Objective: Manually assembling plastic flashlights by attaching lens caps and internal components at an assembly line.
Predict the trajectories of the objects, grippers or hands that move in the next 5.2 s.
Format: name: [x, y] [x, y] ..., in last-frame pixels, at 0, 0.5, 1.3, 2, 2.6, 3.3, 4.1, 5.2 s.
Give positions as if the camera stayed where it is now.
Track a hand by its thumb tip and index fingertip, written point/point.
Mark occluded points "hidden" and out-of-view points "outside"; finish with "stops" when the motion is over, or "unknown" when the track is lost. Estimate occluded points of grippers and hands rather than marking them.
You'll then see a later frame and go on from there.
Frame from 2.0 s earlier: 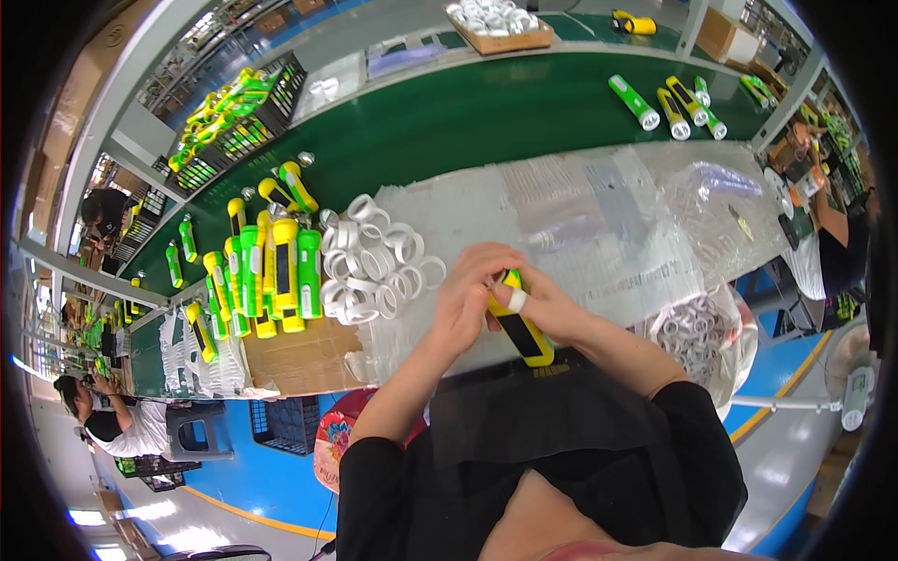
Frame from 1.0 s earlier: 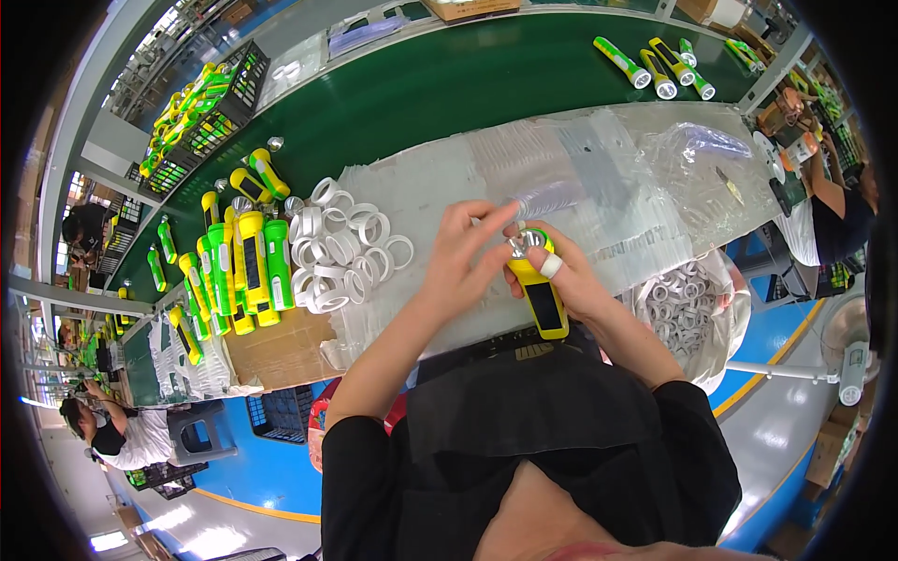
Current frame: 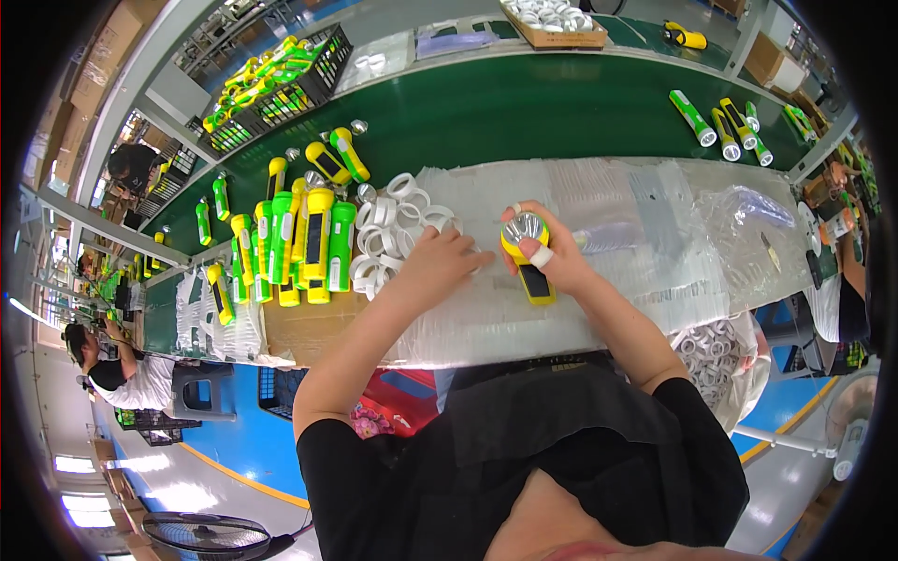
yellow and green flashlight: [530, 259] [544, 259] [552, 265] [558, 276] [563, 276] [612, 271] [648, 105] [719, 131]
yellow and green flashlight: [348, 154] [348, 154] [348, 154] [348, 154] [348, 154] [348, 154] [367, 148] [581, 329]
white plastic ring: [487, 238] [507, 214] [543, 221] [560, 228] [568, 219] [635, 242] [669, 121] [734, 152]
left hand: [468, 275]/[494, 249] [505, 240]/[498, 218] [535, 260]/[539, 215] [568, 248]/[556, 217] [575, 233]/[563, 204] [568, 289]/[560, 192] [404, 170]/[393, 155] [552, 226]/[571, 224]
right hand: [515, 240]/[506, 218] [509, 236]/[505, 212] [545, 244]/[545, 204] [559, 243]/[572, 208] [565, 225]/[586, 191] [590, 245]/[594, 202] [663, 117]/[675, 121] [562, 303]/[540, 295]

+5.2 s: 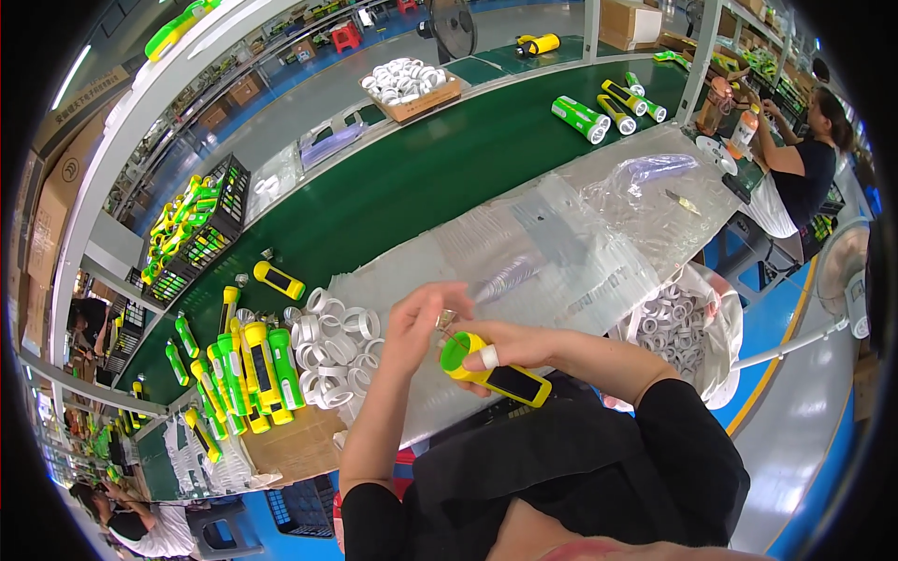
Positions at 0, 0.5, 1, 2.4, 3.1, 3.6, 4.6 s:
yellow and green flashlight: [495, 372] [474, 382] [528, 335] [402, 318] [407, 328] [406, 330] [422, 345]
white plastic ring: hidden hidden hidden [312, 344] [307, 322] [371, 309] [398, 321]
left hand: [435, 293]/[456, 283] [430, 348]/[456, 327] [484, 297]/[467, 265] [381, 320]/[366, 319] [417, 316]/[400, 289] [451, 308]/[432, 273] [467, 290]/[446, 267]
right hand: [462, 359]/[448, 357] [438, 352]/[428, 339] [534, 283]/[516, 277] [408, 288]/[401, 266] [406, 300]/[394, 276] [457, 284]/[434, 254] [445, 277]/[462, 245]

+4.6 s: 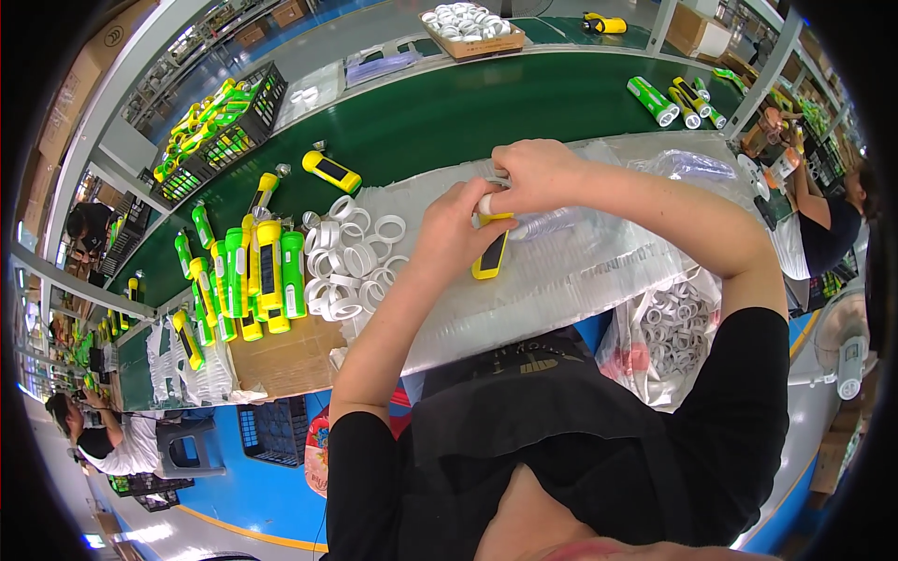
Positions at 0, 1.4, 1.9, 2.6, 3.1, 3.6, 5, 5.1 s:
yellow and green flashlight: [491, 241] [489, 245] [487, 231] [526, 98] [637, 92] stops
yellow and green flashlight: [331, 171] [331, 171] [331, 171] [331, 171] [439, 138] [491, 266] [511, 251] [505, 254]
white plastic ring: [492, 196] [488, 200] [498, 188] [557, 97] [657, 106] stops
left hand: [510, 222]/[496, 193] [509, 218]/[491, 194] [507, 239]/[469, 156] [397, 153]/[372, 139] [466, 201]/[465, 184] [463, 211]/[482, 211] [491, 259]/[501, 230] [487, 260]/[498, 232]
right hand: [491, 204]/[512, 178] [501, 209]/[509, 173] [509, 207]/[497, 176] [560, 94]/[563, 90] [497, 148]/[491, 157] [489, 277]/[471, 268] [496, 258]/[480, 248] [491, 260]/[476, 250]

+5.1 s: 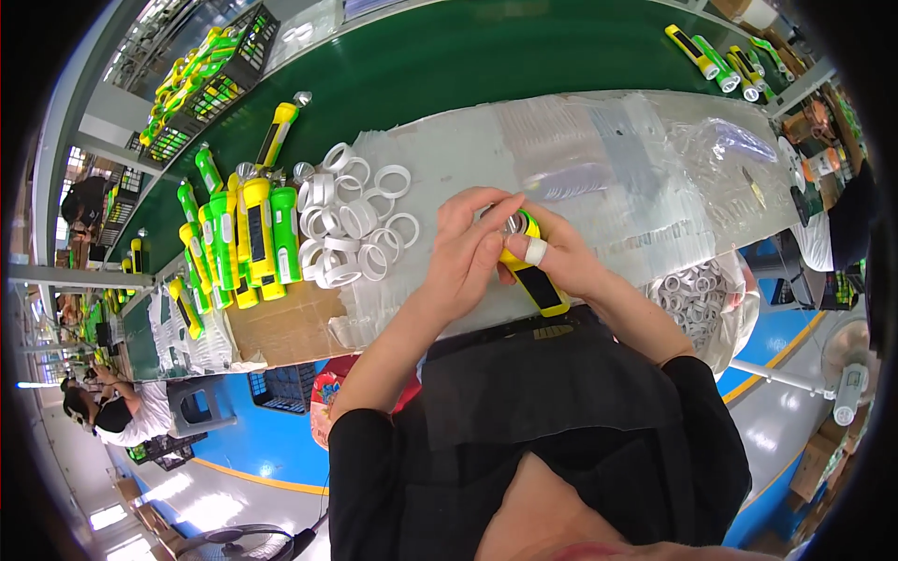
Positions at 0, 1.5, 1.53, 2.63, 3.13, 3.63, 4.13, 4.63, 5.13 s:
yellow and green flashlight: [533, 272] [490, 212] [491, 212] [501, 232] [507, 239] [504, 245] [512, 241] [489, 293] [556, 37]
white plastic ring: hidden [454, 162] [456, 162] [511, 156] [516, 156] [517, 164] [516, 164] [576, 205] [602, 48]
left hand: [504, 235]/[518, 199] [472, 198]/[461, 164] [472, 199]/[461, 164] [528, 190]/[506, 157] [533, 182]/[508, 155] [535, 187]/[514, 156] [534, 180]/[515, 152] [544, 294]/[550, 213] [283, 173]/[236, 148]
right hand: [509, 234]/[490, 216] [465, 168]/[450, 149] [468, 169]/[449, 148] [510, 179]/[531, 139] [520, 162]/[534, 117] [522, 175]/[524, 136] [525, 175]/[534, 130] [557, 238]/[543, 174] [602, 40]/[607, 39]

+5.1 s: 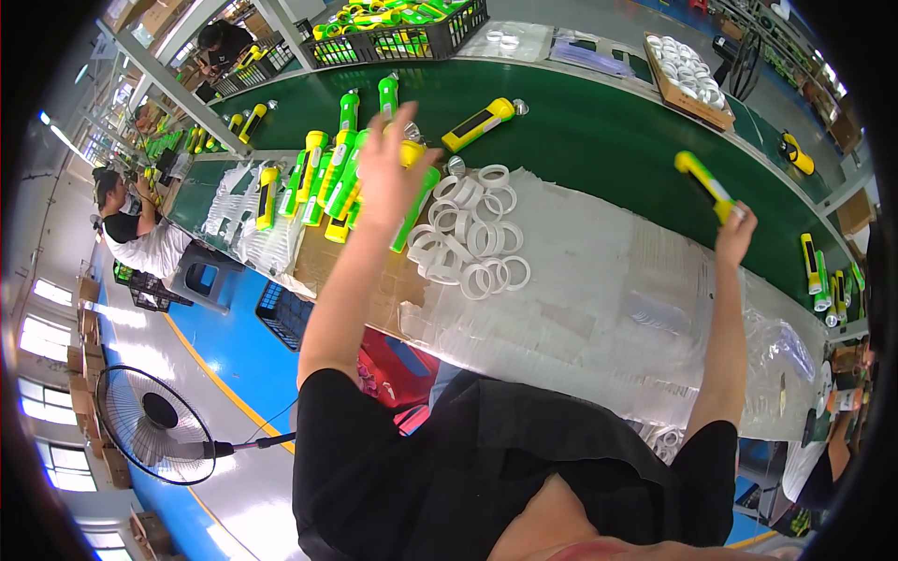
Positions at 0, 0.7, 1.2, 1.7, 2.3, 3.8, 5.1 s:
yellow and green flashlight: [707, 188] [806, 270] stops
yellow and green flashlight: hidden [595, 282] [606, 377] [630, 376] [633, 375] [605, 299] [621, 311]
white plastic ring: [734, 216] [811, 294] stops
white plastic ring: hidden hidden hidden hidden hidden [611, 257] [655, 279]
left hand: [447, 155]/[426, 107] [570, 300]/[577, 250] [613, 284]/[619, 299] [637, 327]/[659, 296] [620, 331]/[643, 304] [589, 281]/[597, 255] [635, 300]/[642, 267]
right hand: [737, 209]/[741, 209] [593, 258]/[597, 239] [571, 364]/[580, 322] [642, 333]/[634, 312] [634, 336]/[623, 312] [589, 265]/[599, 233] [632, 297]/[651, 265]

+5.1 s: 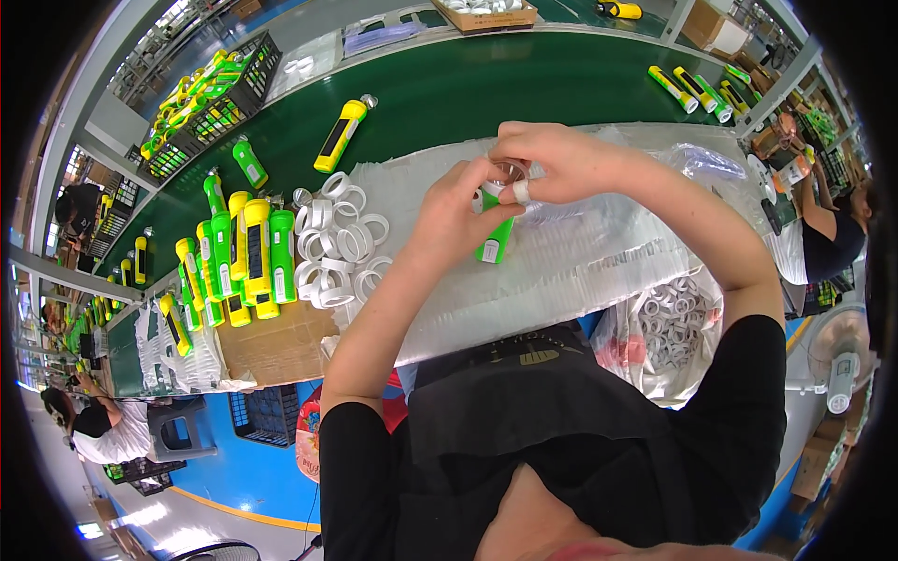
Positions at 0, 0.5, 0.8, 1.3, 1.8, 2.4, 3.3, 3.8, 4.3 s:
yellow and green flashlight: [497, 224] [513, 249] [473, 117] [621, 82] stops
yellow and green flashlight: [341, 135] [341, 135] [341, 135] [397, 91] [512, 254] [526, 293] [556, 257] [462, 290] [448, 222]
white plastic ring: [508, 175] [560, 215] [519, 101] [641, 99] stops
clear plastic lens: hidden hidden hidden hidden hidden hidden [509, 231] [486, 209] [463, 188]
left hand: [516, 209]/[501, 176] [516, 280]/[524, 229] [445, 144]/[423, 107] [406, 135]/[380, 98] [434, 171]/[459, 164] [484, 249]/[505, 236] [513, 242]/[519, 205] [454, 258]/[466, 235] [381, 288]/[392, 252]
right hand: [506, 207]/[509, 169] [539, 199]/[520, 174] [520, 92]/[517, 91] [579, 99]/[582, 92] [504, 226]/[470, 229] [490, 249]/[468, 247] [526, 235]/[508, 221] [458, 253]/[441, 248] [455, 200]/[446, 178]

